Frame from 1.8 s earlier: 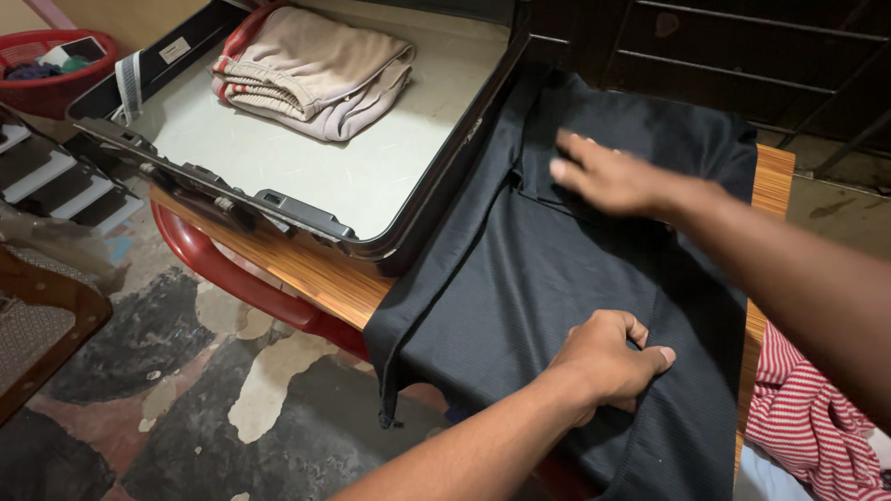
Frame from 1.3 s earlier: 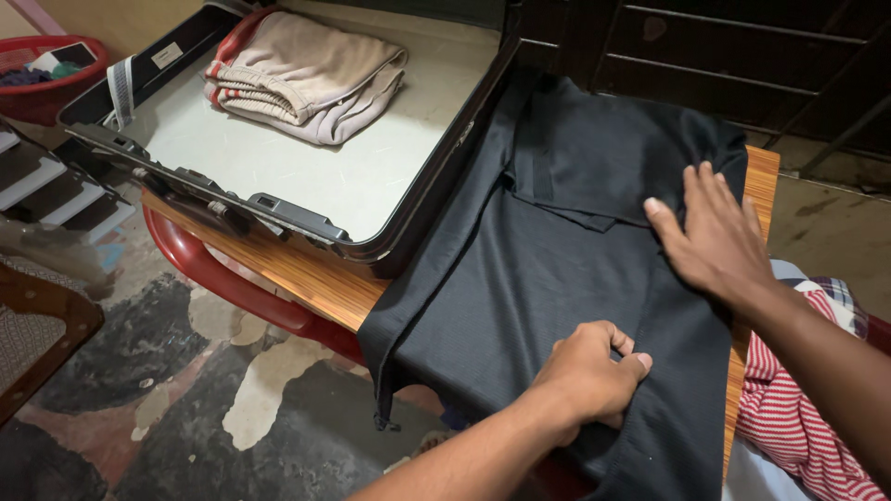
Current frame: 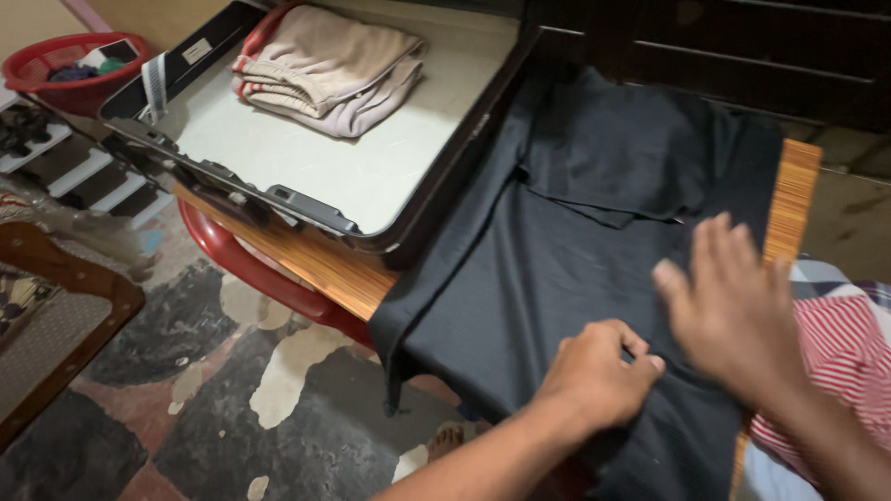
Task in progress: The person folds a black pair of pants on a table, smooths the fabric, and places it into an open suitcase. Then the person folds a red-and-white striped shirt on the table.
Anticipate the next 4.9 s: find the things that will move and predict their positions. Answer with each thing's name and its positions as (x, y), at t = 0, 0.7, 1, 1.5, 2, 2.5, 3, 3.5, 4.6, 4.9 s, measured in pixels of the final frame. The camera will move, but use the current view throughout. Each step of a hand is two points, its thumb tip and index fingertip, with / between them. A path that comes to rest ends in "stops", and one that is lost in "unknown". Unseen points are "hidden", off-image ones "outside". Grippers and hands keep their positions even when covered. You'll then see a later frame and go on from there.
black garment: (592, 264) (590, 299) (581, 326) (545, 355) (546, 323) (547, 317) (560, 316) (513, 267) (546, 265) (555, 261)
left hand: (662, 360)/(642, 358) (676, 498)/(603, 423) outside outside (401, 458)/(349, 426) (387, 388)/(350, 362) (374, 365)/(355, 363) (316, 347)/(308, 342) (348, 404)/(340, 384) (354, 415)/(349, 397)
right hand: (666, 270)/(712, 219) (650, 334)/(673, 278) (651, 363)/(676, 307) outside outside outside/(505, 487) (512, 257)/(522, 236) (497, 141)/(498, 168) (633, 186)/(640, 173) (639, 221)/(643, 206)

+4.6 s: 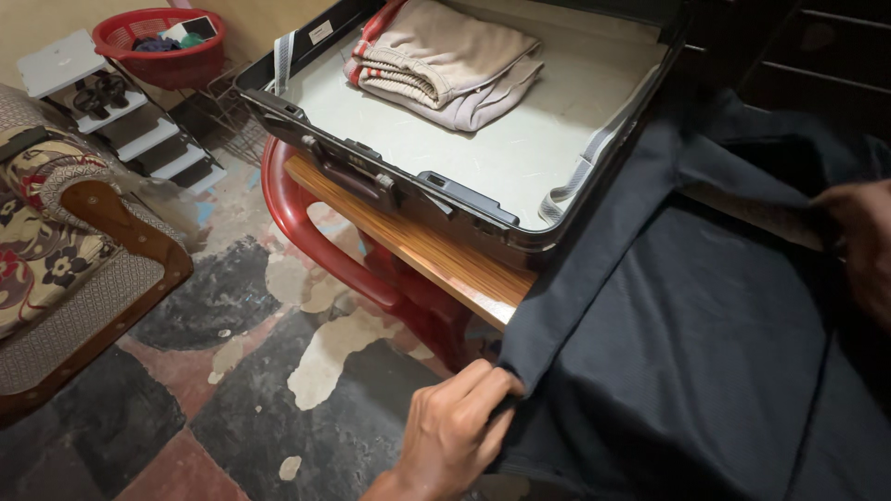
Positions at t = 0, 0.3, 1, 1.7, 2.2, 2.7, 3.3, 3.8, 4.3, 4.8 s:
black garment: (717, 292) (721, 289) (749, 288) (718, 292) (710, 283) (704, 302) (675, 348) (700, 387) (700, 432) (737, 466)
left hand: (510, 410)/(510, 390) (508, 422)/(508, 404) (527, 346)/(498, 315) (532, 335)/(503, 316) (532, 338)/(502, 317) (531, 343)/(499, 316) (512, 423)/(507, 395) (504, 472)/(502, 476) outside/(465, 471) (511, 481)/(510, 478)
right hand: (787, 221)/(793, 209) (785, 258)/(789, 243) (677, 291)/(677, 245) (617, 211)/(626, 165) (629, 159)/(650, 126) (548, 331)/(565, 275) (531, 456)/(518, 417) outside outside outside

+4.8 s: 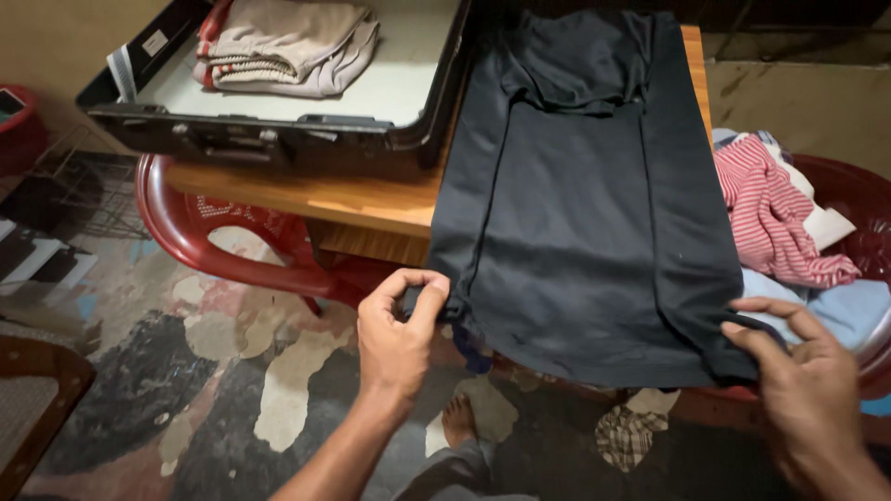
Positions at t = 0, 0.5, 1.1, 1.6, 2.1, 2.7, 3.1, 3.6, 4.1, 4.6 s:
black garment: (585, 202) (562, 144) (569, 108) (595, 100) (604, 100) (596, 77) (592, 91) (586, 76) (578, 90) (582, 87)
left hand: (443, 279)/(446, 287) (439, 173)/(425, 194) (443, 104)/(446, 95) (511, 68)/(495, 58) (496, 98)/(499, 51) (576, 131)/(565, 85) (580, 128)/(550, 87) (572, 110)/(563, 70) (555, 94)/(536, 60) (561, 96)/(549, 65)
right hand: (744, 315)/(760, 296) (711, 212)/(710, 220) (699, 114)/(700, 123) (683, 93)/(684, 101) (689, 83)/(715, 72) (580, 139)/(569, 110) (652, 115)/(647, 70) (582, 114)/(574, 70) (610, 84)/(627, 41) (613, 81)/(625, 44)

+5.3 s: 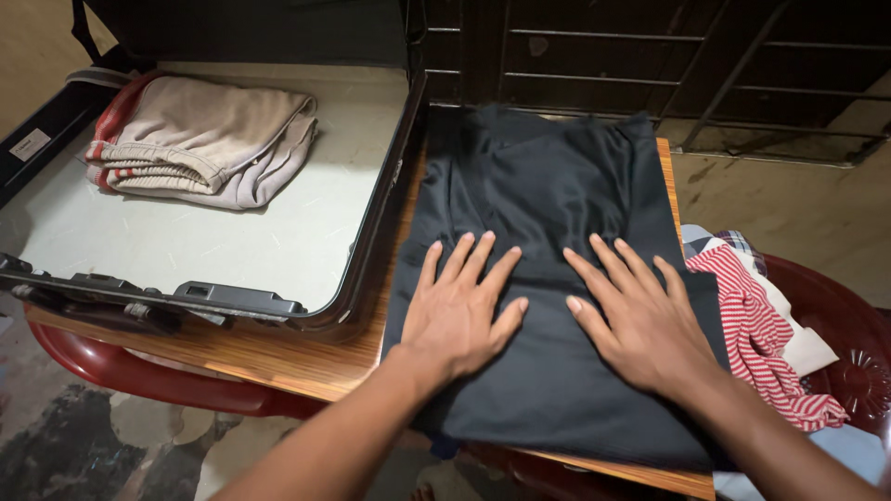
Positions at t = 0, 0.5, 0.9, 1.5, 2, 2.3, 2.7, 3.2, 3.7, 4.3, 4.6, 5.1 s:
black garment: (546, 278) (566, 303) (562, 286) (562, 271) (558, 261) (569, 267) (574, 262) (571, 262) (575, 265) (568, 273) (555, 296) (563, 321)
left hand: (522, 304)/(511, 247) (564, 316)/(549, 260) (566, 245)/(547, 198) (542, 219)/(513, 173) (541, 204)/(519, 164) (546, 202)/(520, 162) (554, 191)/(526, 141) (544, 179)/(499, 139) (543, 179)/(498, 140) (483, 298)/(444, 246) (420, 384)/(375, 328) (417, 413)/(366, 364)
right hand: (575, 308)/(574, 251) (605, 305)/(608, 255) (580, 233)/(572, 196) (627, 176)/(637, 140) (549, 210)/(548, 165) (597, 174)/(613, 132) (605, 160)/(620, 116) (600, 161)/(607, 122) (611, 181)/(614, 142) (745, 333)/(772, 299) (707, 441)/(717, 410) (735, 454)/(763, 393)

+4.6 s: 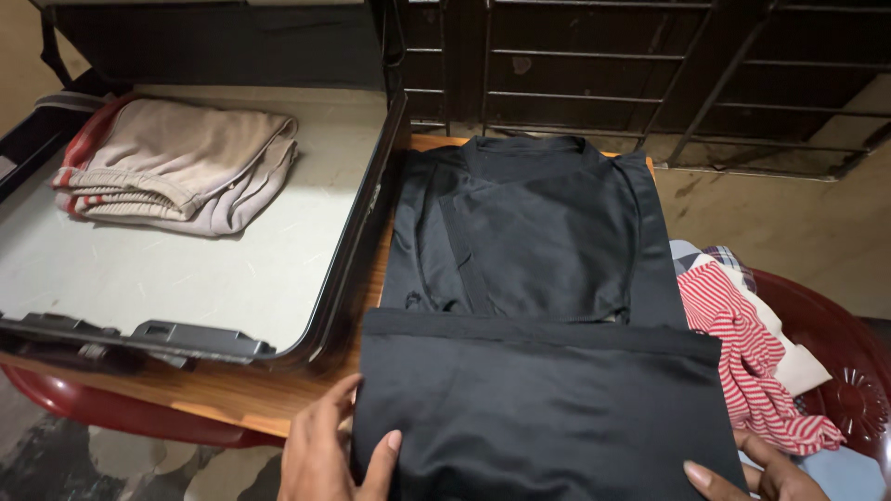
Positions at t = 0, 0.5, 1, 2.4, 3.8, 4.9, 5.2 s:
black garment: (543, 327) (550, 358) (552, 387) (574, 396) (574, 367) (552, 373) (560, 366)
left hand: (397, 430)/(350, 368) (392, 463)/(340, 407) outside/(375, 474) (339, 431)/(359, 437) (418, 304)/(397, 253) (545, 350)/(509, 285) (542, 346)/(506, 284)
right hand: (704, 479)/(714, 444) (732, 500)/(760, 434) outside (858, 459)/(865, 448) (698, 283)/(711, 276) (579, 324)/(579, 263) (626, 284)/(630, 240)

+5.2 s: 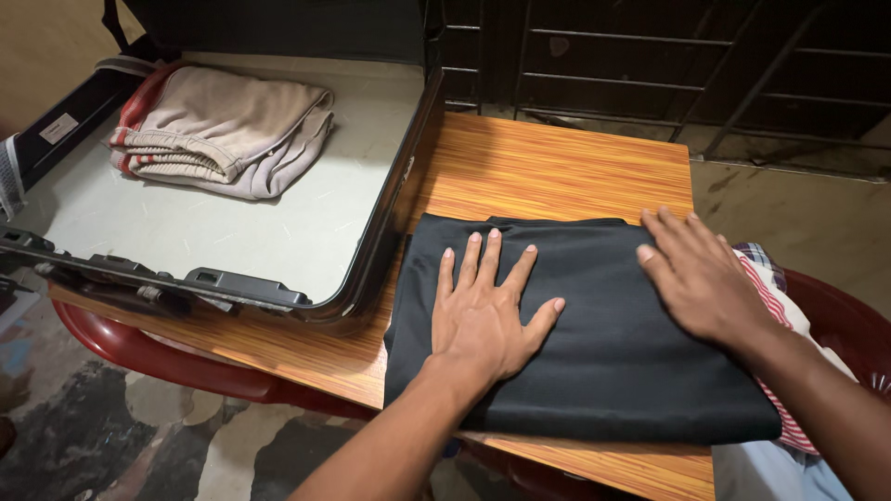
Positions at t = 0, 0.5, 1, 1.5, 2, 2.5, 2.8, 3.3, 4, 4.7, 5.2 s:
left hand: (558, 302)/(526, 245) (546, 312)/(538, 233) (542, 309)/(517, 252) (483, 345)/(450, 282) (434, 410)/(371, 340) (442, 409)/(373, 340) (442, 409)/(376, 341) (440, 387)/(378, 321) (505, 300)/(495, 237) (515, 286)/(490, 238) (513, 296)/(495, 235)
right hand: (645, 251)/(651, 211) (501, 329)/(502, 266) (578, 290)/(592, 238) (596, 249)/(610, 207) (434, 415)/(398, 366) (432, 308)/(409, 253) (428, 267)/(417, 221) (471, 283)/(472, 226) (488, 289)/(484, 241) (671, 238)/(682, 201) (502, 345)/(516, 279)

